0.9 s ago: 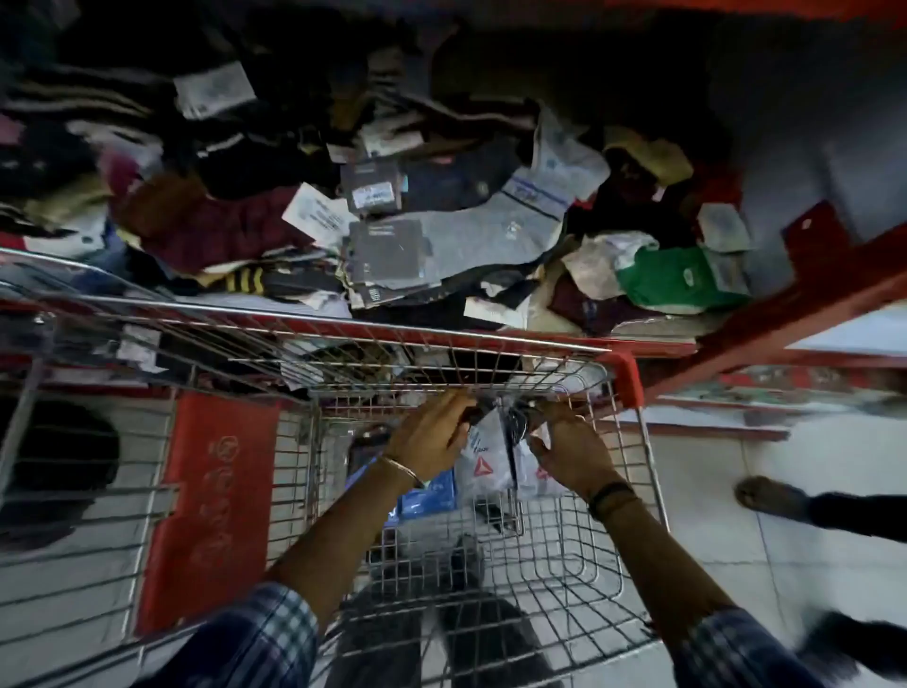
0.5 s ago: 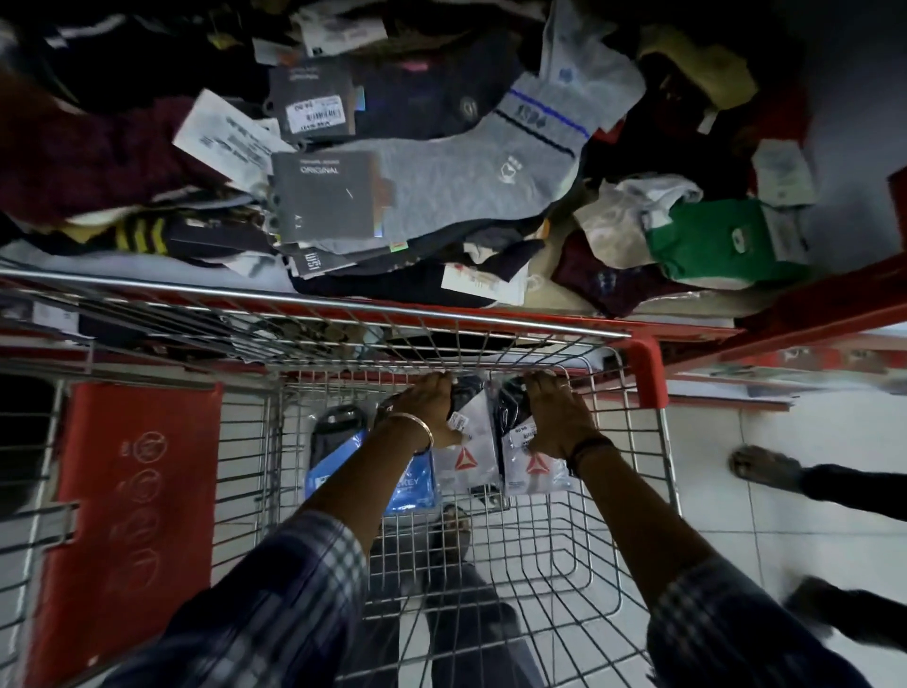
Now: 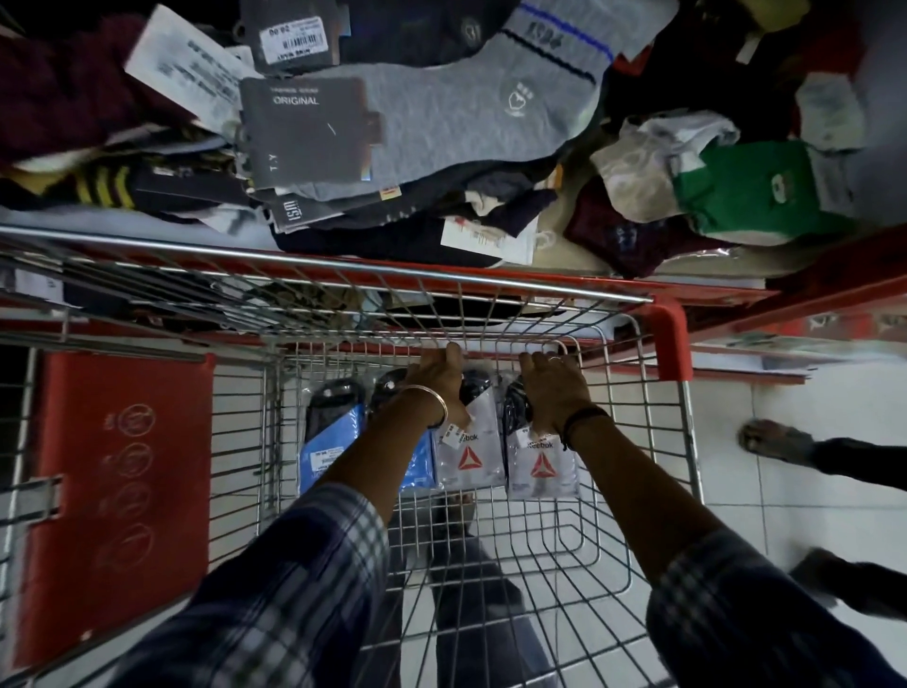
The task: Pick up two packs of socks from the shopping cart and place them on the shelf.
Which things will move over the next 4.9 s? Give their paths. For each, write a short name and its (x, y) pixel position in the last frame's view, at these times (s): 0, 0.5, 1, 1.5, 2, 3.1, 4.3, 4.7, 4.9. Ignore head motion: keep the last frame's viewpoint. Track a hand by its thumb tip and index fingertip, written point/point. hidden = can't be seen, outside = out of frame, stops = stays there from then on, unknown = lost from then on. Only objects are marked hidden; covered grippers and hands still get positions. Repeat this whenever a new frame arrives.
grey Reebok sock pack: (468, 433) (468, 454) (457, 456) hidden hidden hidden hidden hidden hidden
grey Reebok sock pack: (540, 440) (543, 454) (581, 448) outside hidden hidden hidden hidden hidden
left hand: (468, 431)/(456, 355) (471, 461)/(466, 380) (460, 437)/(486, 352) unknown
right hand: (533, 414)/(525, 354) (533, 423)/(528, 370) (602, 410)/(574, 358) unknown

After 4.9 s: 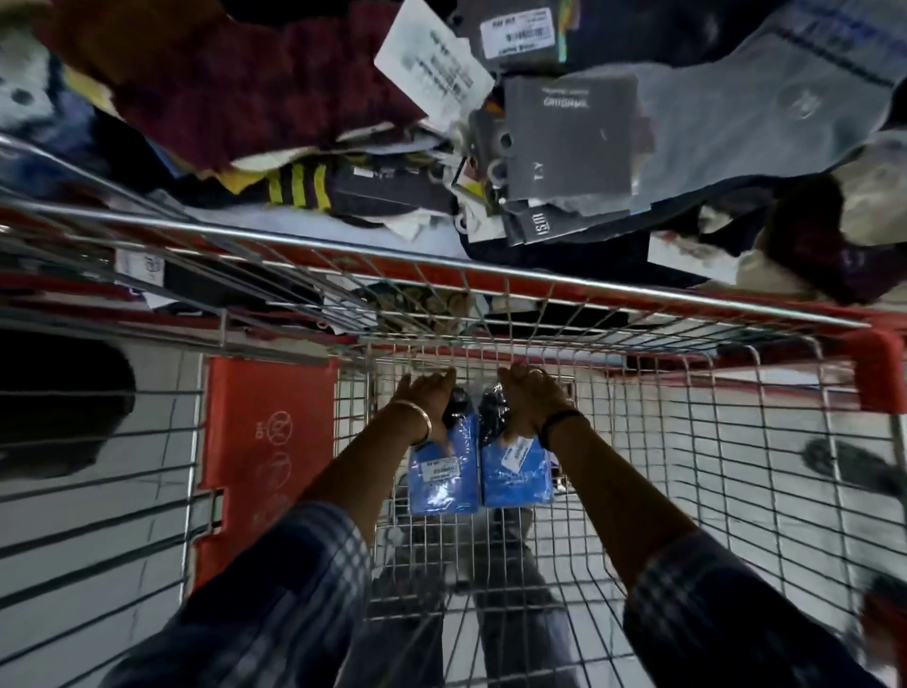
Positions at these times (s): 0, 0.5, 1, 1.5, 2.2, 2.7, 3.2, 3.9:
blue Jockey sock pack: (444, 457) (437, 490) (443, 502) hidden hidden hidden hidden hidden
blue Jockey sock pack: (514, 451) (522, 481) (606, 503) hidden hidden hidden hidden hidden
left hand: (450, 445)/(452, 367) (440, 473)/(439, 420) (418, 437)/(433, 364) unknown
right hand: (505, 435)/(503, 365) (511, 435)/(506, 410) (670, 491)/(618, 438) unknown

